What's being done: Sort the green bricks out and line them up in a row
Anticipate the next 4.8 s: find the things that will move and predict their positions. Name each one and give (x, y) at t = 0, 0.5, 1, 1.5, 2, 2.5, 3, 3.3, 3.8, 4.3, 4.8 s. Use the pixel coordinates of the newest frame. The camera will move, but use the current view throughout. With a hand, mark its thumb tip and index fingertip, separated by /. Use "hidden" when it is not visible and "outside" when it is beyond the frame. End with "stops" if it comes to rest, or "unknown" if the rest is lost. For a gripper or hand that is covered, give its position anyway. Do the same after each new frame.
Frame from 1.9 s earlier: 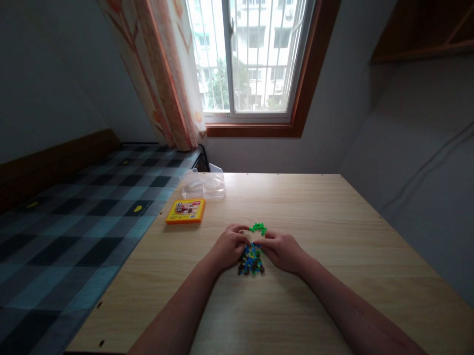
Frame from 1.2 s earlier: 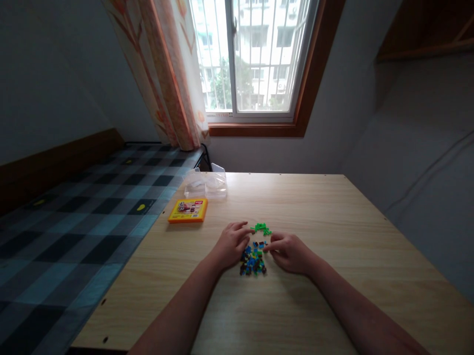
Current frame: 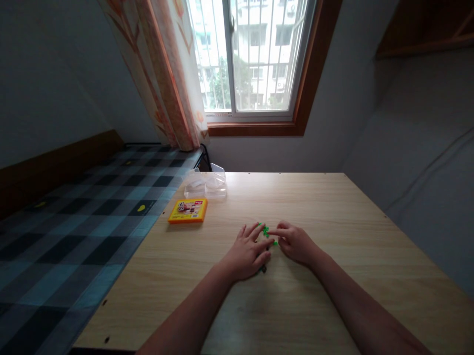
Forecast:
small green brick: (276, 243) (275, 239) (270, 233) stops
small green brick: hidden hidden hidden (255, 253) (257, 252) (243, 234) (249, 229) (251, 230) hidden hidden hidden
small green brick: hidden hidden hidden hidden hidden hidden hidden (258, 257) (258, 259) (267, 258) (272, 258)
left hand: (268, 255)/(276, 243) (241, 231)/(246, 230) (245, 238)/(251, 238) (250, 249)/(254, 252) (254, 255)/(258, 254) (243, 234)/(245, 236) (244, 232)/(250, 227) (251, 255)/(259, 256) (246, 260)/(259, 263) (245, 257)/(257, 259) (240, 249)/(253, 244)
right hand: (282, 240)/(267, 235) (286, 243)/(275, 244) (286, 242)/(274, 244) (272, 258)/(258, 259) (274, 257)/(260, 260) (276, 256)/(263, 259) (276, 257)/(261, 259) (277, 259)/(259, 262) (277, 259)/(260, 262) (277, 259)/(270, 264) (284, 255)/(275, 254)

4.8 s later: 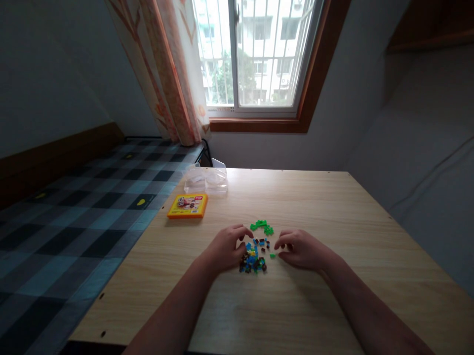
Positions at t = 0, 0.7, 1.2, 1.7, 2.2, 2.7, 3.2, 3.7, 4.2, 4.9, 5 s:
small green brick: (273, 256) (280, 257) (288, 256) (290, 253) (282, 237) (273, 232) stops
left hand: (240, 246)/(253, 241) (240, 241)/(249, 243) (262, 261)/(273, 255) (285, 282)/(286, 259) (294, 343)/(299, 335) (237, 218)/(234, 234) (232, 214)/(228, 221) stops
right hand: (285, 254)/(275, 252) (288, 256)/(281, 260) (295, 255)/(289, 258) (295, 252)/(290, 253) (285, 237)/(282, 237) (287, 237)/(279, 241) (282, 247)/(270, 249) (269, 263)/(268, 269) (275, 257)/(268, 264) (280, 265)/(273, 269) (276, 270)/(270, 271)

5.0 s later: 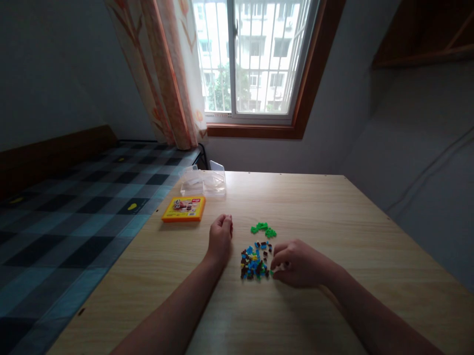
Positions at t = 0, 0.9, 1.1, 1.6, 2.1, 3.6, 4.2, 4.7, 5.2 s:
small green brick: (271, 273) (275, 234) (275, 234) (275, 234) (275, 234) hidden hidden hidden hidden
left hand: (233, 216)/(229, 227) (233, 217)/(229, 227) (233, 217)/(229, 227) (234, 217)/(230, 228) (234, 217)/(230, 228) (250, 282)/(263, 236) (245, 281)/(263, 238) (246, 275)/(262, 239) (247, 272)/(264, 239)
right hand: (281, 275)/(274, 275) (284, 234)/(281, 236) (281, 229)/(277, 226) (269, 282)/(266, 285) (271, 278)/(265, 283) (269, 282)/(261, 287) (269, 283)/(261, 288) (272, 286)/(263, 292) (275, 291)/(267, 298)

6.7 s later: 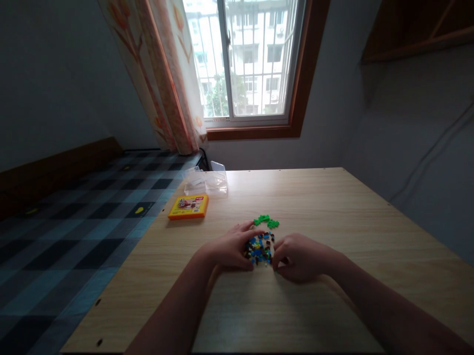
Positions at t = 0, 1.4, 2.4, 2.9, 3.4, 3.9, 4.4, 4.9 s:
left hand: (248, 271)/(264, 231) (246, 227)/(248, 228) (247, 234)/(256, 238) (243, 237)/(256, 244) (242, 239)/(260, 243) (243, 240)/(259, 241) (243, 242)/(260, 241) (242, 227)/(254, 222)
right hand: (284, 270)/(277, 274) (284, 229)/(276, 230) (276, 242)/(258, 233) (276, 244)/(260, 241) (278, 242)/(264, 242) (280, 237)/(266, 237) (278, 236)/(264, 232) (273, 237)/(261, 229)

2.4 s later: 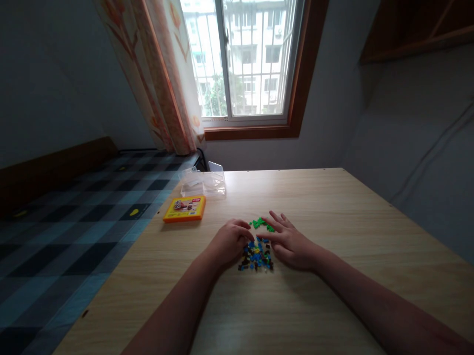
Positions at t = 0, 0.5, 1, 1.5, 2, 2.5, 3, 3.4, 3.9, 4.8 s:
left hand: (246, 237)/(255, 242) (242, 240)/(255, 248) (240, 243)/(259, 247) (241, 244)/(258, 245) (241, 246)/(259, 245) (240, 230)/(253, 225) (246, 239)/(258, 239) (245, 235)/(256, 235) (248, 246)/(263, 247) (252, 254)/(261, 252)
right hand: (276, 246)/(257, 236) (276, 248)/(259, 244) (278, 246)/(263, 245) (280, 240)/(265, 240) (278, 239)/(263, 235) (273, 240)/(260, 232) (279, 235)/(267, 237) (279, 236)/(268, 238) (279, 238)/(273, 244) (279, 260)/(271, 266)

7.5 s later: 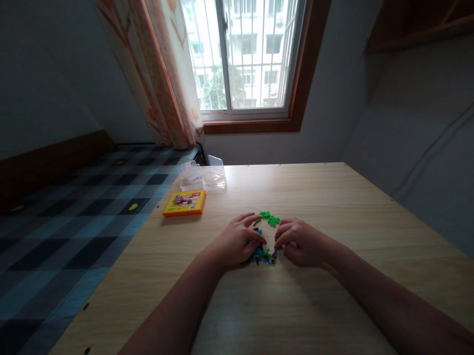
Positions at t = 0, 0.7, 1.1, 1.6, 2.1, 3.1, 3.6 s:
small green brick: (266, 254) (266, 254) (266, 253) (263, 237) (267, 234) (270, 226) hidden
left hand: (257, 242)/(268, 244) (250, 245)/(264, 249) (249, 246)/(267, 251) (247, 242)/(264, 249) (244, 231)/(257, 235) (238, 227)/(251, 230) (238, 227)/(250, 229)
right hand: (292, 247)/(275, 256) (289, 251)/(272, 260) (287, 250)/(267, 257) (287, 234)/(269, 237) (284, 229)/(267, 230) (284, 242)/(268, 249) (281, 251)/(265, 259)

